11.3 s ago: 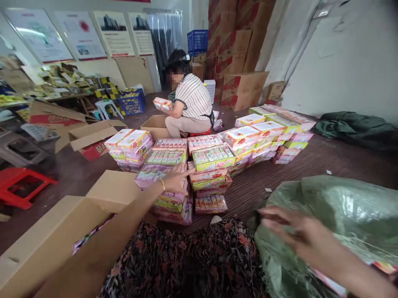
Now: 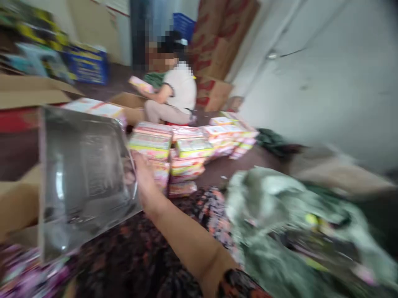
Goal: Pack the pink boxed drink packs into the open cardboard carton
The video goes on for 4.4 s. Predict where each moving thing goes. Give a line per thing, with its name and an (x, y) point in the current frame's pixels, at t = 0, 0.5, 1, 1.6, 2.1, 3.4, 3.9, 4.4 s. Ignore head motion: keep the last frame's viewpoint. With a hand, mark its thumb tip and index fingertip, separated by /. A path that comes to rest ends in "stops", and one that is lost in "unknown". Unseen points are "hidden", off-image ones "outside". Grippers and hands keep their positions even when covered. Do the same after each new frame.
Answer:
purple-pink passion fruit pack: (87, 182) (364, 223) hidden hidden hidden hidden hidden hidden
pink and yellow grapefruit pack: (155, 172) (155, 172) (155, 172) (155, 169) (164, 165) hidden (22, 278) (9, 271)
right hand: (136, 149)/(131, 157) (392, 215)/(386, 215) (236, 173)/(234, 167) (172, 174)/(170, 174) (185, 156)/(176, 156) unknown

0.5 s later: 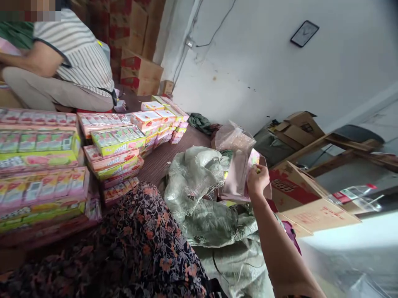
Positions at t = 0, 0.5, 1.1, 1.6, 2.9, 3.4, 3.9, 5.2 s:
pink and yellow grapefruit pack: (42, 190) (42, 190) (45, 196) (53, 188) hidden hidden hidden hidden
right hand: (252, 166)/(250, 167) (164, 166)/(163, 160) (85, 192)/(82, 192) (98, 162)/(85, 166) unknown

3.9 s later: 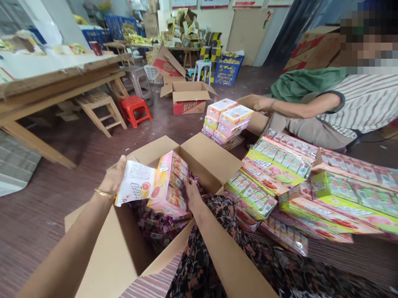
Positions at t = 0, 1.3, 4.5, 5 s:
pink and yellow grapefruit pack: (170, 185) (167, 175) hidden hidden
left hand: (126, 157)/(129, 170) (112, 167)/(115, 178) unknown

